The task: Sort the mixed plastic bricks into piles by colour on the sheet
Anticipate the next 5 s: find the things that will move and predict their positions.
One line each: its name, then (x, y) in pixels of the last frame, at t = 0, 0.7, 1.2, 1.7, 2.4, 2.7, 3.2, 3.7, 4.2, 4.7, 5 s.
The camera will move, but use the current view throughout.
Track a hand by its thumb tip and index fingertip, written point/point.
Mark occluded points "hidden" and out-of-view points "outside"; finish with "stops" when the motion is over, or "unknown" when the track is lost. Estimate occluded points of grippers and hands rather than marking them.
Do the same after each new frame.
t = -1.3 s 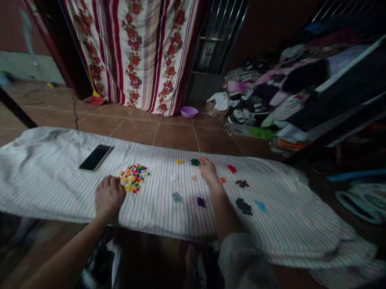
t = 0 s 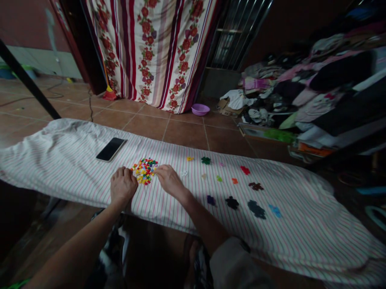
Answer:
small dark green brick: hidden (152, 179) (152, 178) (171, 163) (212, 160) (212, 162) (211, 163) hidden hidden hidden hidden
right hand: (158, 174)/(152, 174) (153, 180)/(150, 179) (155, 179)/(151, 178) (173, 166)/(170, 165) (214, 162)/(211, 160) (217, 165)/(213, 162) (215, 165)/(210, 162) (215, 165)/(211, 162) (189, 161)/(185, 159) (159, 174)/(152, 173) (158, 174)/(156, 174)

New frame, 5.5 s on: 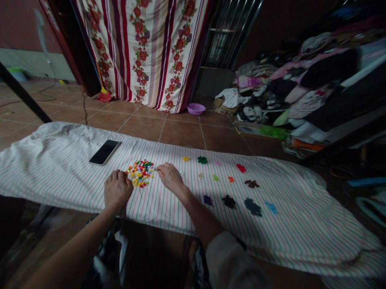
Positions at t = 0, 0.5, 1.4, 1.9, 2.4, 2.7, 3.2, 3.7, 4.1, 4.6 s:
small dark green brick: (155, 169) (195, 157) (208, 160) hidden hidden hidden hidden hidden hidden hidden
small dark green brick: (156, 170) (156, 170) (156, 170) (156, 170) (156, 170) (156, 170) (155, 169) (156, 171) (166, 164) (204, 158)
right hand: (159, 171)/(156, 171) (197, 159)/(193, 157) (208, 164)/(205, 158) (210, 161)/(207, 155) (176, 165)/(170, 161) (163, 172)/(156, 169) (161, 176)/(151, 172) (160, 174)/(155, 173) (167, 166)/(163, 165) (204, 157)/(202, 157)

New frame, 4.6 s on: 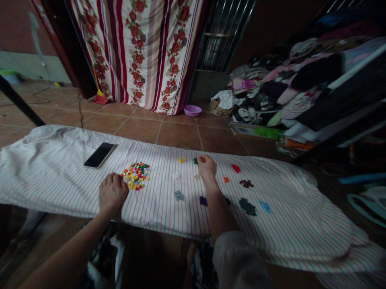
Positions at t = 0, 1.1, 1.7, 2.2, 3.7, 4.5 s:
small yellow brick: hidden hidden hidden hidden (141, 177) (186, 157)
right hand: (199, 158)/(197, 158) (207, 165)/(203, 160) (207, 165)/(203, 159) (205, 162)/(202, 158) (142, 179)/(141, 180) (187, 159)/(184, 155)

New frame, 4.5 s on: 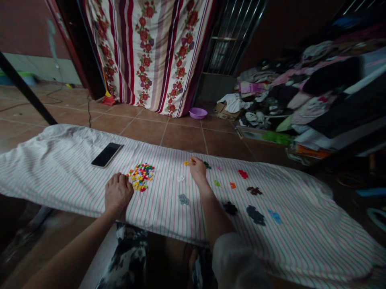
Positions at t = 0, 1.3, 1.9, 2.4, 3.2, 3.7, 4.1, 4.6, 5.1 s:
small yellow brick: (191, 161) (185, 163) (184, 164) (184, 164) hidden hidden hidden hidden hidden
small yellow brick: hidden hidden hidden hidden hidden (149, 178) (155, 171) (177, 163) (182, 163)
right hand: (192, 162)/(189, 158) (188, 165)/(184, 160) (189, 167)/(182, 166) (190, 167)/(183, 165) (184, 162)/(179, 158) (149, 180)/(150, 180) (158, 175)/(153, 173) (179, 165)/(174, 163) (183, 163)/(180, 159)

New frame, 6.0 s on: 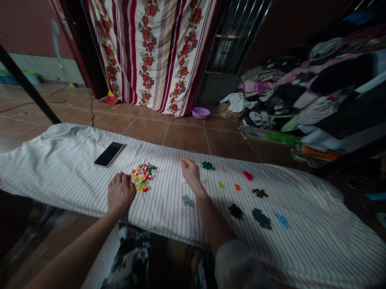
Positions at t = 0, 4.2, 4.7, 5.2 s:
right hand: (184, 164)/(179, 161) (282, 218)/(279, 217) (292, 221)/(283, 214) (242, 216)/(234, 208)

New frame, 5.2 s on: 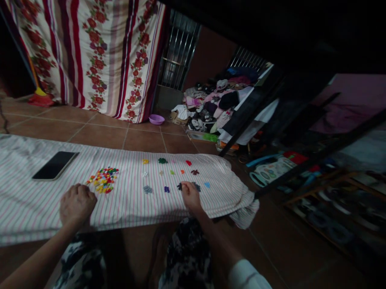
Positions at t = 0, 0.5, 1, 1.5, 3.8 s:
small red brick: hidden hidden (109, 190) (109, 189) (193, 165)
right hand: (185, 187)/(180, 184) (141, 204)/(135, 203) (113, 190)/(110, 189) (112, 190)/(111, 190) (195, 165)/(193, 163)

